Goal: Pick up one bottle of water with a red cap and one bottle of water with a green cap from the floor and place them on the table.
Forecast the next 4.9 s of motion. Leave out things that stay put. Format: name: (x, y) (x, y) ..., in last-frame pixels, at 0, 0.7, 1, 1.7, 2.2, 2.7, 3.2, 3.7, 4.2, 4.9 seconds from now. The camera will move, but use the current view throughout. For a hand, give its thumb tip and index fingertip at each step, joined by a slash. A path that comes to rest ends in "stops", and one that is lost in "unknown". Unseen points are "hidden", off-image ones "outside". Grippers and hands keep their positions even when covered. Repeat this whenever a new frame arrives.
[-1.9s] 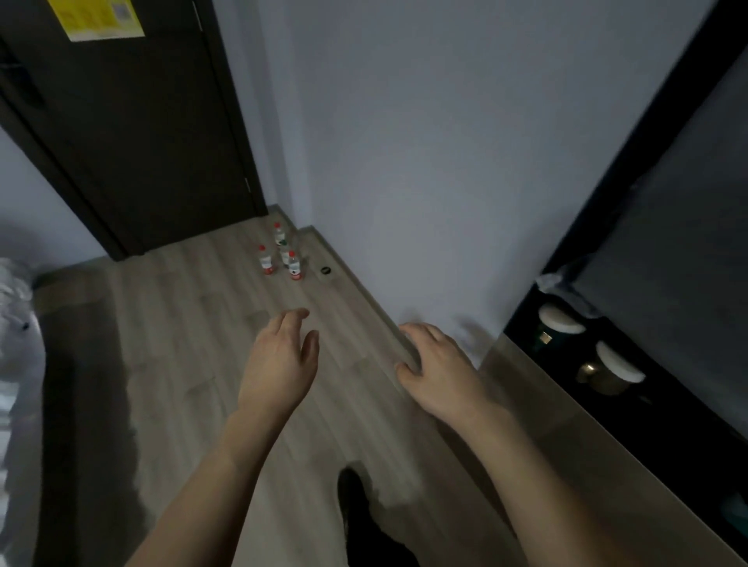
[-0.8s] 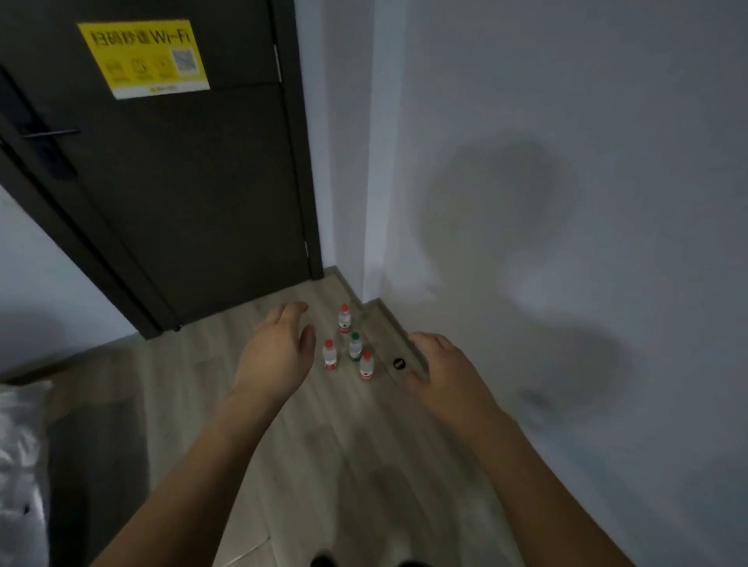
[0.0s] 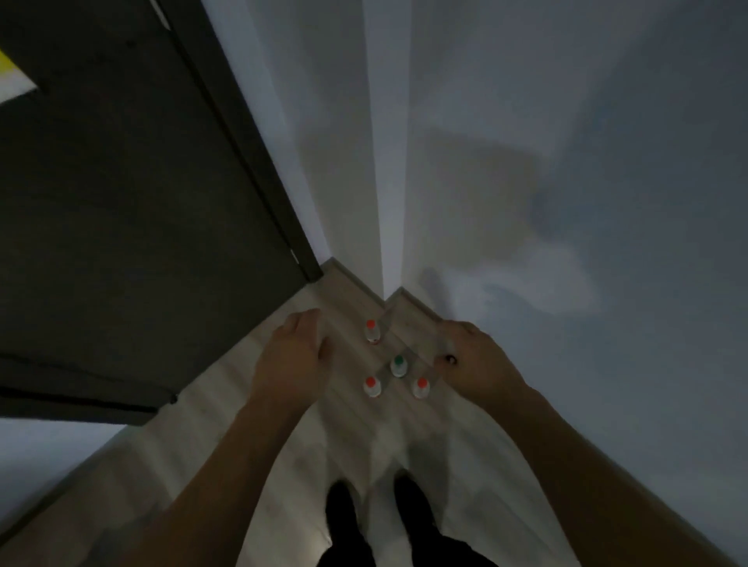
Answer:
red-capped water bottle: (372, 386) (375, 387) (374, 385) (383, 326) (458, 343) outside hidden hidden hidden hidden
red-capped water bottle: (421, 387) (417, 388) (413, 389) (449, 339) (557, 422) outside hidden hidden hidden hidden
left hand: (328, 336)/(316, 311) (381, 383)/(374, 375) (379, 377)/(372, 374) (391, 309)/(374, 305) (505, 334)/(469, 324) outside unknown
right hand: (440, 358)/(440, 333) (413, 383)/(421, 376) (411, 380)/(418, 380) (461, 313)/(480, 323) (589, 400)/(616, 418) outside unknown

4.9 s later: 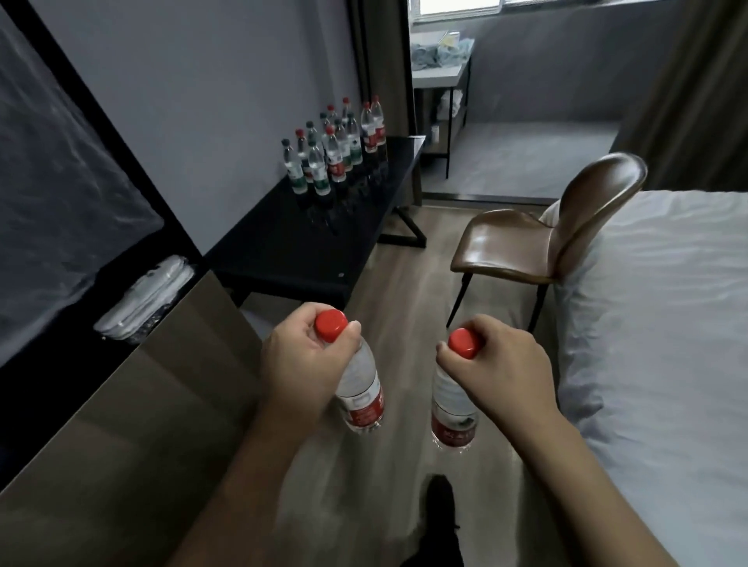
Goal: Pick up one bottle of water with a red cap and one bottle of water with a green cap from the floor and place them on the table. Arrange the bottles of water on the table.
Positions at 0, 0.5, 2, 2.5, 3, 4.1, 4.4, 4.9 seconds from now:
red-capped water bottle: (355, 378) (409, 188) (347, 115) (352, 120) (351, 122) (348, 115) hidden hidden
red-capped water bottle: (457, 396) (468, 219) (365, 128) (361, 124) (359, 126) (357, 112) hidden hidden
left hand: (353, 323)/(342, 327) (409, 179)/(401, 179) (348, 123)/(342, 127) (351, 135)/(345, 134) (350, 135)/(344, 136) (289, 178)/(276, 182) (286, 231)/(270, 242) (251, 330)/(235, 354)
right hand: (441, 344)/(463, 352) (462, 190)/(476, 190) (361, 124)/(365, 123) (357, 128)/(360, 127) (353, 130)/(356, 128) (293, 162)/(276, 159) (285, 209)/(263, 209) (247, 299)/(221, 308)

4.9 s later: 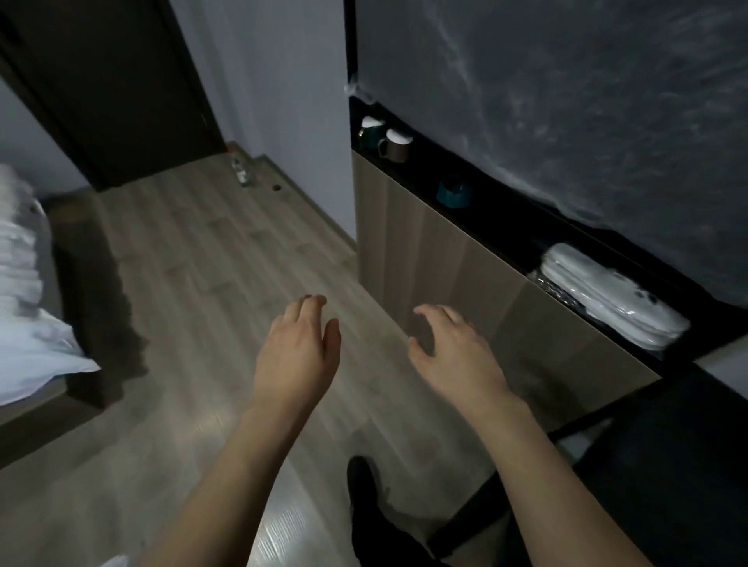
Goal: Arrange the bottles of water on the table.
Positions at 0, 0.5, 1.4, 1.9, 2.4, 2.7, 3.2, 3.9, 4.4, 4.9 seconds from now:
left hand: (333, 318)/(321, 299) (248, 183)/(241, 175) (114, 105)/(113, 103) (91, 57)/(90, 55) (74, 40)/(74, 39) (50, 18)/(51, 17) (67, 23)/(68, 23) (121, 14)/(124, 15) (171, 43)/(175, 45) (224, 136)/(229, 136)
right hand: (413, 340)/(417, 308) (316, 200)/(320, 184) (171, 116)/(179, 106) (142, 70)/(149, 64) (115, 53)/(123, 48) (94, 33)/(102, 27) (102, 33)/(110, 33) (144, 22)/(150, 25) (179, 52)/(190, 53) (228, 146)/(235, 148)

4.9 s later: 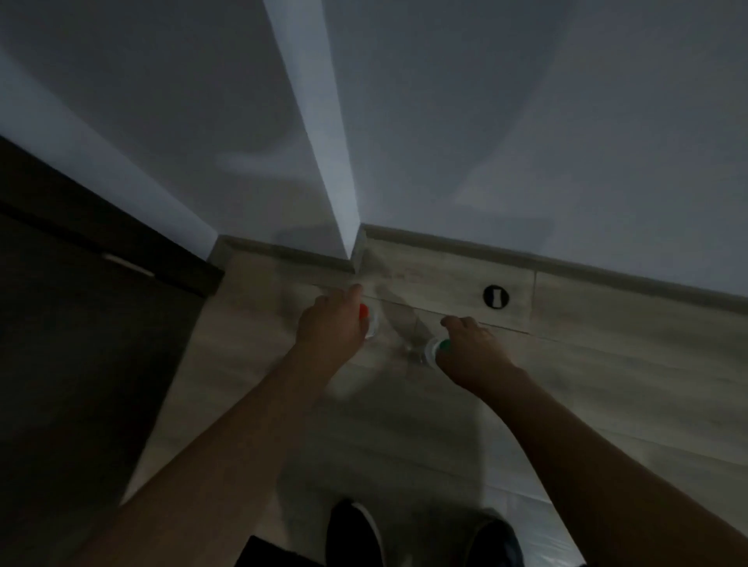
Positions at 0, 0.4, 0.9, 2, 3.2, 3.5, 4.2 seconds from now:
red-capped water bottle: (366, 319) (368, 327) (384, 222) hidden hidden hidden hidden
green-capped water bottle: (435, 352) (434, 355) (614, 262) hidden hidden hidden hidden
left hand: (367, 311)/(359, 291) (370, 314)/(358, 316) unknown
right hand: (437, 346)/(442, 324) (437, 347)/(450, 346) unknown

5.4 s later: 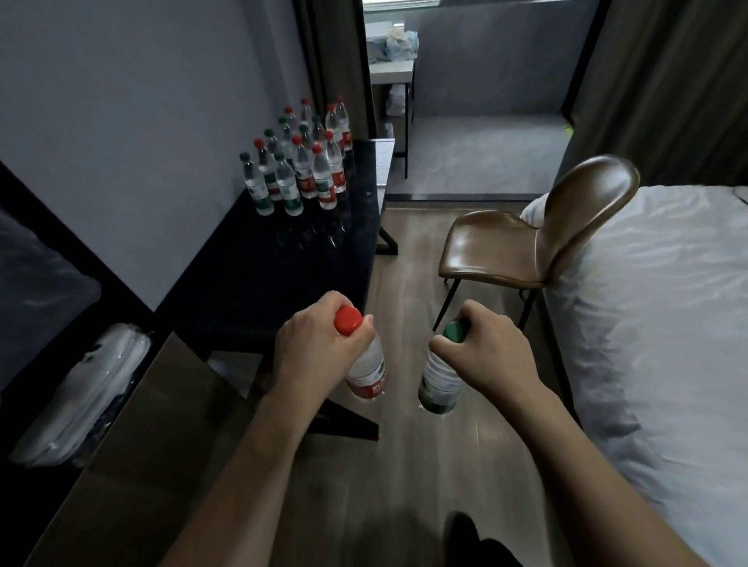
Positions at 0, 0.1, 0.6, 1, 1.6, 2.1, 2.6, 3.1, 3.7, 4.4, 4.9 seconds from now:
red-capped water bottle: (361, 357) (367, 342) (389, 207) (381, 187) (358, 133) (347, 135) (347, 149) (346, 149) (340, 153) stops
green-capped water bottle: (443, 372) (442, 349) (441, 199) (419, 175) (381, 114) (357, 111) (354, 123) (355, 123) (364, 128) stops
left hand: (371, 317)/(353, 322) (376, 296)/(360, 302) (397, 169)/(387, 173) (386, 145)/(378, 149) (356, 98)/(350, 102) (347, 105)/(340, 108) (345, 124)/(340, 123) (345, 122)/(337, 122) (340, 126)/(334, 127) (333, 123)/(324, 121) (321, 149)/(316, 145)
right hand: (437, 341)/(464, 339) (434, 316)/(459, 315) (433, 184)/(448, 181) (411, 157)/(422, 156) (375, 105)/(383, 100) (352, 108)/(354, 105) (349, 120)/(349, 119) (349, 120)/(350, 119) (349, 120)/(351, 121) (348, 107)/(337, 102) (323, 142)/(322, 140)

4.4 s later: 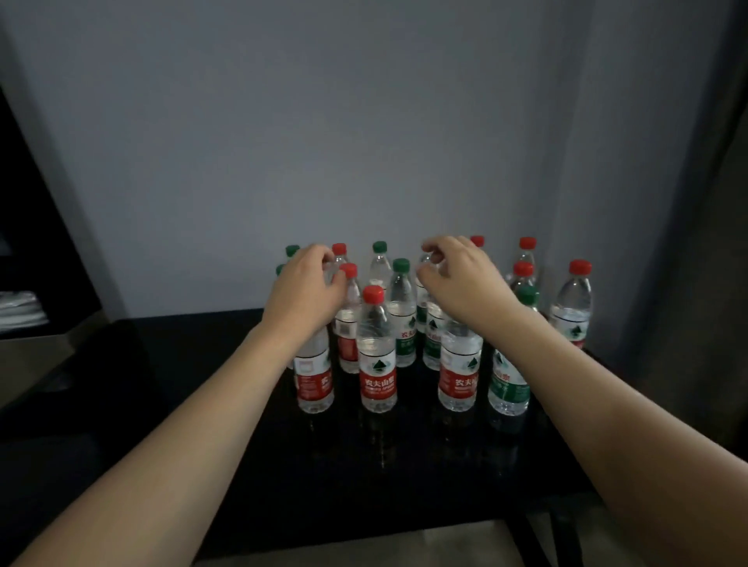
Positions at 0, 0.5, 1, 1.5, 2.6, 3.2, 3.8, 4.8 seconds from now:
red-capped water bottle: (312, 362) (305, 354) (307, 354) (309, 357) (132, 301) (108, 284) (112, 284) (100, 282)
red-capped water bottle: (376, 353) (370, 352) (370, 351) (369, 353) (154, 297) (129, 266) (125, 268) (123, 278)
left hand: (342, 269)/(334, 258) (311, 302)/(311, 289) (314, 305)/(308, 292) (315, 302)/(304, 305) (123, 256)/(124, 237) (100, 254)/(105, 241) (104, 257)/(109, 243) (186, 251)/(176, 235)
right hand: (420, 264)/(423, 243) (350, 297)/(372, 296) (349, 300)/(372, 299) (351, 301)/(373, 296) (141, 250)/(170, 257) (121, 247)/(142, 247) (115, 254)/(132, 249) (284, 242)/(281, 225)

